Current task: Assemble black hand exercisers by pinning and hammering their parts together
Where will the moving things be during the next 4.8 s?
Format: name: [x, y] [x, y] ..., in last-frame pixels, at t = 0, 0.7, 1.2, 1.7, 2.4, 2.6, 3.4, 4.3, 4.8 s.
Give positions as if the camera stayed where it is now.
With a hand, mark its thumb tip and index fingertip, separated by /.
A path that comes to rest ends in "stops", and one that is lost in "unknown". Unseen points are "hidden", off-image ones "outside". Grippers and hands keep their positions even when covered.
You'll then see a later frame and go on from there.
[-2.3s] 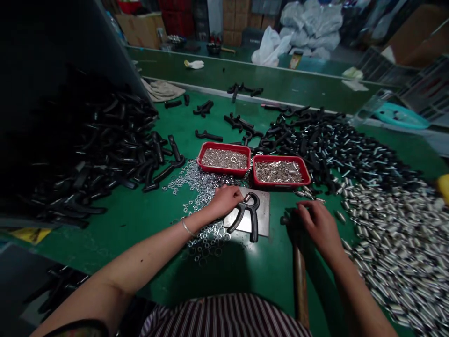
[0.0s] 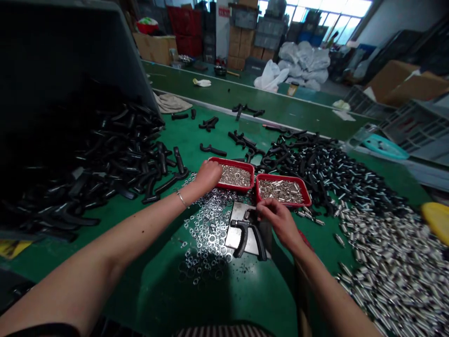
wooden-handled claw hammer: [302, 292] [302, 292] [302, 292] [302, 292] [302, 292] [303, 294] [288, 256] [295, 257] [298, 230]
left hand: [219, 172]/[219, 174] [221, 172]/[221, 172] [219, 171]/[221, 170] [219, 172]/[222, 171] [214, 173]/[216, 172] [223, 187]/[225, 185] [237, 207]/[238, 207] [252, 210]/[251, 212] [248, 226]/[249, 224]
right hand: [259, 204]/[258, 206] [252, 224]/[251, 226] [252, 228]/[249, 228] [252, 227]/[252, 227] [283, 241]/[285, 239] [299, 281]/[309, 287] [278, 244]/[277, 256] [286, 249]/[281, 247] [288, 225]/[284, 230]

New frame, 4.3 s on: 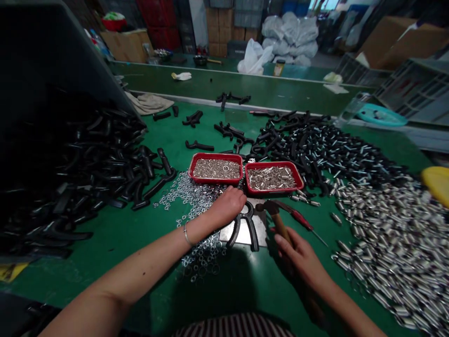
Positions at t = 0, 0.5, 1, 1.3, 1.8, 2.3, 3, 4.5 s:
black hand exerciser: [245, 224] [245, 222] [243, 225] [239, 227] [134, 227] [129, 238] stops
wooden-handled claw hammer: [286, 243] [284, 216] [278, 226] [286, 244] [301, 277] [320, 289] stops
silver coil spring: hidden hidden hidden hidden hidden [313, 200] [306, 192] [287, 223]
left hand: [242, 201]/[242, 204] [238, 219]/[240, 216] [233, 218]/[228, 217] [228, 227]/[223, 226] [139, 244]/[151, 226] unknown
right hand: [277, 236]/[273, 235] [275, 212]/[274, 218] [269, 224]/[273, 232] [280, 240]/[280, 241] [304, 271]/[297, 258] [314, 205]/[315, 205] [305, 189]/[306, 197] [295, 219]/[290, 217]

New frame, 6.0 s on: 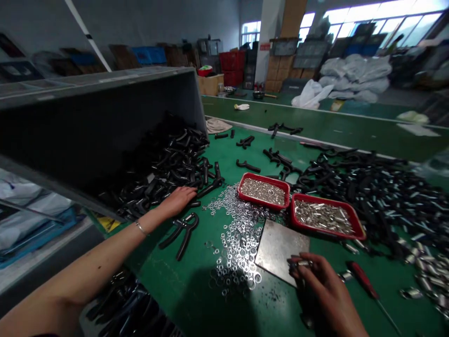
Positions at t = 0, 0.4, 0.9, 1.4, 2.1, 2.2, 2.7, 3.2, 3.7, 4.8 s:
black plastic handle with slotted head: [191, 203] [233, 227] [276, 269] [283, 252] [252, 223] [259, 227] [282, 251] [285, 264] [289, 271] [274, 272]
silver coil spring: [300, 265] [290, 254] [298, 260] [284, 237] [249, 213] [256, 216] [281, 231] [286, 238] [293, 242] [272, 237]
adjusting screw with black knob: hidden hidden hidden hidden hidden hidden hidden hidden outside [391, 254]
left hand: [190, 199]/[197, 198] [232, 229]/[234, 208] [292, 260]/[286, 251] [291, 250]/[288, 250] [258, 215]/[259, 219] [265, 218]/[267, 221] [290, 236]/[287, 239] [297, 243]/[294, 245] [306, 252]/[299, 260] [282, 243]/[279, 247]
right hand: [300, 262]/[299, 256] [296, 252]/[298, 250] [300, 261]/[300, 256] [284, 230]/[279, 230] [270, 218]/[267, 218] [279, 221]/[276, 219] [296, 252]/[294, 249] [309, 282]/[302, 263] [445, 236]/[443, 228] [387, 263]/[382, 256]

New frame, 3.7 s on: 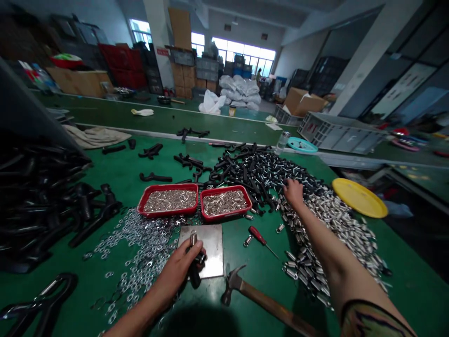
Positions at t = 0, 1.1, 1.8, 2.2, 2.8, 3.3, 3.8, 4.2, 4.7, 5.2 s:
wooden-handled claw hammer: [267, 303] [267, 303] hidden hidden hidden hidden hidden hidden [266, 308] [263, 294]
black plastic handle with slotted head: [195, 269] [172, 286] [179, 275] [179, 270] [182, 266] [190, 270] [190, 270] [197, 276] [200, 251] [200, 251]
silver coil spring: [193, 240] [168, 246] [179, 238] [182, 239] [186, 237] [193, 247] [190, 245] [198, 253] [213, 242] [213, 242]
adjusting screw with black knob: [286, 186] [254, 212] [200, 261] [197, 260] [192, 259] [199, 262] [199, 264] hidden hidden hidden
left hand: [202, 243]/[203, 252] [171, 249]/[178, 253] [186, 243]/[191, 244] [189, 243]/[192, 245] [186, 245]/[190, 245] [193, 250]/[196, 246] [191, 249]/[194, 247] [199, 252]/[201, 251] [217, 214]/[216, 215] [221, 205]/[218, 205]
right hand: [284, 187]/[284, 182] [253, 220]/[253, 216] [201, 268]/[197, 257] [198, 262]/[200, 256] [189, 264]/[193, 273] [199, 254]/[196, 271] [196, 267]/[200, 277] [203, 267]/[199, 286] [260, 299]/[256, 292] [254, 293]/[257, 283]

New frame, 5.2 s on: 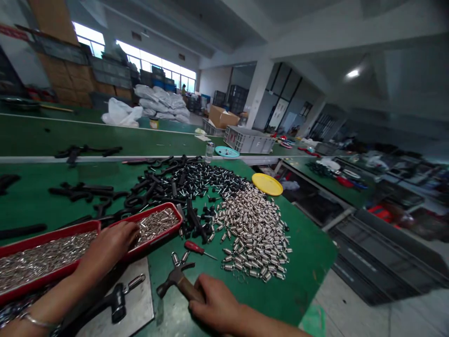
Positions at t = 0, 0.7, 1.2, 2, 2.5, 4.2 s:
wooden-handled claw hammer: [207, 302] [172, 297] [158, 276] [150, 293] [137, 309] [137, 309]
black plastic handle with slotted head: [102, 307] [108, 304] [107, 302] [100, 308] [86, 301] outside
black plastic handle with hooked end: hidden hidden hidden outside [24, 332] outside
silver coil spring: [136, 282] [136, 282] [136, 282] [136, 282] [129, 266] [121, 335]
left hand: [142, 230]/[141, 232] [115, 279]/[116, 285] [123, 313]/[110, 270] outside outside/[3, 310] outside
right hand: [197, 308]/[199, 296] [168, 292]/[173, 301] [150, 279]/[153, 279] [136, 286]/[138, 283] [122, 269]/[129, 264] outside

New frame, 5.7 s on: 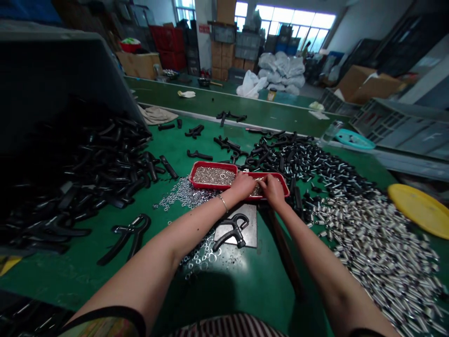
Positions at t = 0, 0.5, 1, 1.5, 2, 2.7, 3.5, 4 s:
wooden-handled claw hammer: [282, 245] [282, 245] [282, 245] [282, 238] [282, 248] [290, 279] stops
red-handled screwdriver: [295, 228] [295, 228] [295, 228] [295, 228] [295, 228] [295, 228] [255, 209] [243, 211]
black plastic handle with hooked end: [235, 219] [235, 219] [239, 218] [237, 220] [239, 222] [239, 235] [244, 236] [243, 238]
silver coil spring: [243, 226] [243, 226] [243, 227] [242, 228] [241, 229] [241, 211] [236, 214] [237, 214]
left hand: [254, 185]/[253, 186] [255, 186]/[255, 187] [236, 220]/[235, 222] [234, 222]/[232, 224] [237, 237]/[238, 220] [231, 220]/[230, 198] [236, 233]/[234, 217] [236, 233]/[236, 217]
right hand: [261, 179]/[263, 182] [253, 218]/[253, 221] [248, 221]/[250, 223] [276, 231]/[281, 230] [278, 253]/[268, 230] [295, 244]/[290, 237] [255, 209]/[255, 209] [240, 212]/[244, 211]

